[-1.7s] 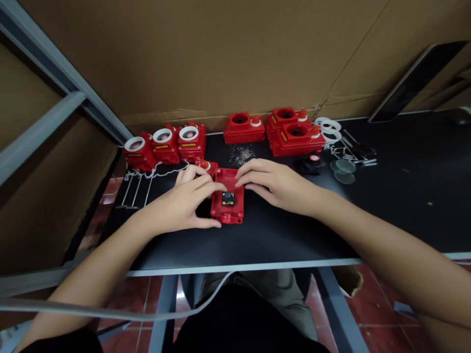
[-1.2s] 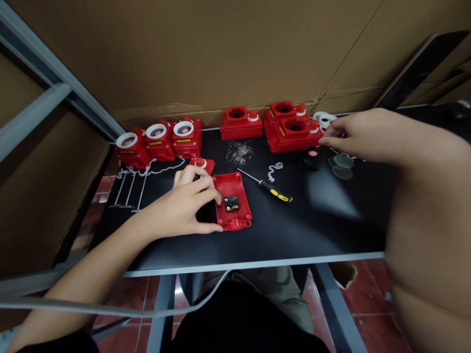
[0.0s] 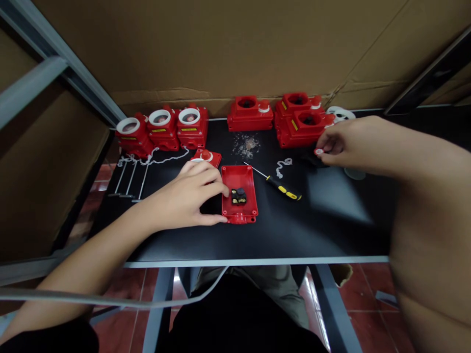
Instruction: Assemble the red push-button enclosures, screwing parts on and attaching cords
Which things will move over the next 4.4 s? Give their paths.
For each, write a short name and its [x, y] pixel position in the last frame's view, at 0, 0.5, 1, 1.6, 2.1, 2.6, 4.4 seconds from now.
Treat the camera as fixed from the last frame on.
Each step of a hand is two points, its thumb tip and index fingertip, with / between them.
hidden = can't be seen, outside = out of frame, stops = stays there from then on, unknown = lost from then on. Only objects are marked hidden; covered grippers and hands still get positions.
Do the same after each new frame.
black plate with red button: [317, 156] [253, 182] [240, 192] stops
left hand: [226, 218]/[224, 200] [228, 219]/[225, 199] [231, 223]/[223, 201] [235, 199]/[232, 182] [233, 199]/[231, 188] [234, 195]/[238, 181] [226, 197]/[216, 196]
right hand: [320, 154]/[318, 155] [260, 187]/[258, 183] [242, 198]/[238, 191] [240, 198]/[238, 191] [240, 202]/[238, 192] [356, 145]/[364, 148] [356, 139]/[361, 133]

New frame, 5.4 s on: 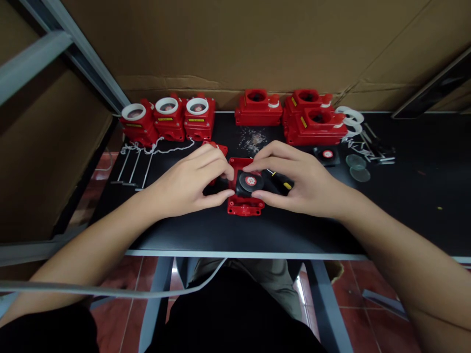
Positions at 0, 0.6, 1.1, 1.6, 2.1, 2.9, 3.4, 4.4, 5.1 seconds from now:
red cover with white ring: [211, 153] [211, 153] [208, 163] [200, 157] [216, 154] [241, 180] [254, 174] [251, 179] [250, 180]
left hand: [233, 190]/[229, 184] [231, 188]/[235, 178] [192, 175]/[201, 167] [195, 175]/[188, 173] [218, 187]/[198, 165] [242, 211]/[227, 169] [240, 208]/[243, 158] [242, 200]/[243, 167] [240, 196]/[248, 171]
right hand: [250, 195]/[239, 177] [252, 198]/[244, 174] [287, 136]/[279, 139] [285, 138]/[276, 142] [263, 190]/[263, 136] [242, 214]/[239, 167] [255, 203]/[249, 165] [252, 204]/[245, 173] [251, 202]/[247, 177]

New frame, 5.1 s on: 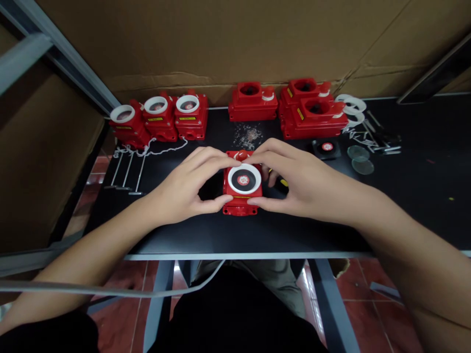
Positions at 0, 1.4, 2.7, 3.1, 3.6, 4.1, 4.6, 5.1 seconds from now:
red enclosure base: [241, 196] [238, 196] [228, 187] [227, 187] [225, 188] [221, 190] stops
black plate with red button: [243, 180] [240, 182] [229, 174] [228, 174] [226, 177] stops
clear glass disc: [244, 179] [240, 181] [229, 173] [228, 173] [227, 175] [224, 177] stops
red cover with white ring: [243, 179] [239, 181] [225, 176] [226, 175] [223, 177] [220, 180] stops
left hand: [233, 196]/[241, 170] [230, 202]/[230, 178] [219, 189]/[223, 177] [218, 188]/[223, 180] [223, 191]/[231, 176] [221, 197]/[225, 185] [222, 201]/[227, 183] [221, 202]/[226, 184]
right hand: [245, 203]/[241, 176] [224, 222]/[234, 165] [234, 202]/[210, 157] [228, 212]/[220, 151] [233, 209]/[225, 158] [235, 211]/[221, 156] [322, 121]/[312, 115] unknown

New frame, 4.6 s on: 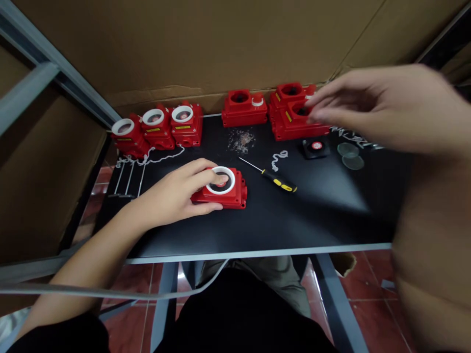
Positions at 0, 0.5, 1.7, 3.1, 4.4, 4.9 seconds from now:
clear glass disc: [220, 181] [220, 181] [220, 181] [225, 183] [229, 183] [230, 183]
left hand: [219, 203]/[223, 186] [218, 204]/[222, 187] [218, 203]/[223, 186] [221, 202]/[227, 188] [226, 203]/[233, 183] [231, 207]/[235, 176]

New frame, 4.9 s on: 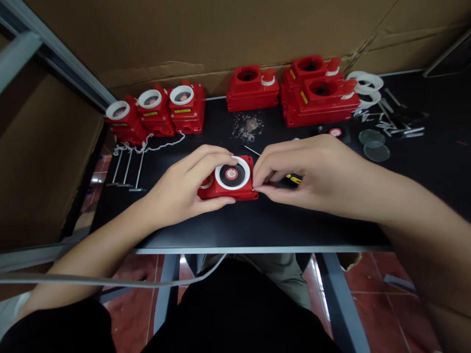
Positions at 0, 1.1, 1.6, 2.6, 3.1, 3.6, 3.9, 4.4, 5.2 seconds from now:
small metal screw: [254, 189] [256, 188] [256, 188] [255, 187] [252, 186] [252, 186] [252, 187] [249, 181] [250, 179]
black and yellow screwdriver: [286, 175] [286, 175] [286, 175] [286, 175] [286, 175] [286, 175] [286, 175] [286, 175] [303, 121]
left hand: [233, 200]/[238, 166] [231, 196]/[231, 158] [230, 198]/[232, 160] [231, 195]/[237, 159] [231, 192]/[237, 160] [235, 193]/[238, 161] [231, 191]/[233, 160] [228, 190]/[224, 164] [226, 189]/[223, 161]
right hand: [258, 188]/[263, 200] [260, 188]/[263, 197] [259, 187]/[262, 195] [258, 185]/[261, 196] [261, 183]/[261, 197] [257, 184]/[261, 198] [254, 187]/[258, 198] [289, 173]/[293, 171] [293, 120]/[295, 75]

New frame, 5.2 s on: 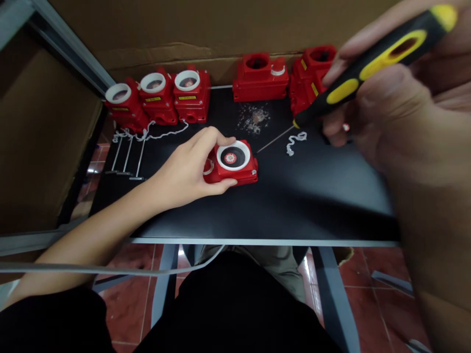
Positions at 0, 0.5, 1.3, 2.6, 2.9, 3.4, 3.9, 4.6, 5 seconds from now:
red enclosure base: [231, 170] [230, 170] [228, 170] [227, 170] [227, 169] [227, 170] [227, 170] [221, 172] [222, 172]
black and yellow screwdriver: [327, 101] [312, 124] hidden hidden hidden hidden hidden hidden hidden
left hand: [228, 181]/[227, 152] [231, 182]/[229, 151] [227, 180]/[230, 148] [232, 182]/[233, 143] [230, 181]/[239, 139] [229, 180]/[240, 140] [228, 181]/[238, 141] [213, 186]/[234, 144] [214, 186]/[231, 143]
right hand: [312, 103]/[313, 58] [319, 97]/[307, 73] [267, 126]/[263, 99] unknown

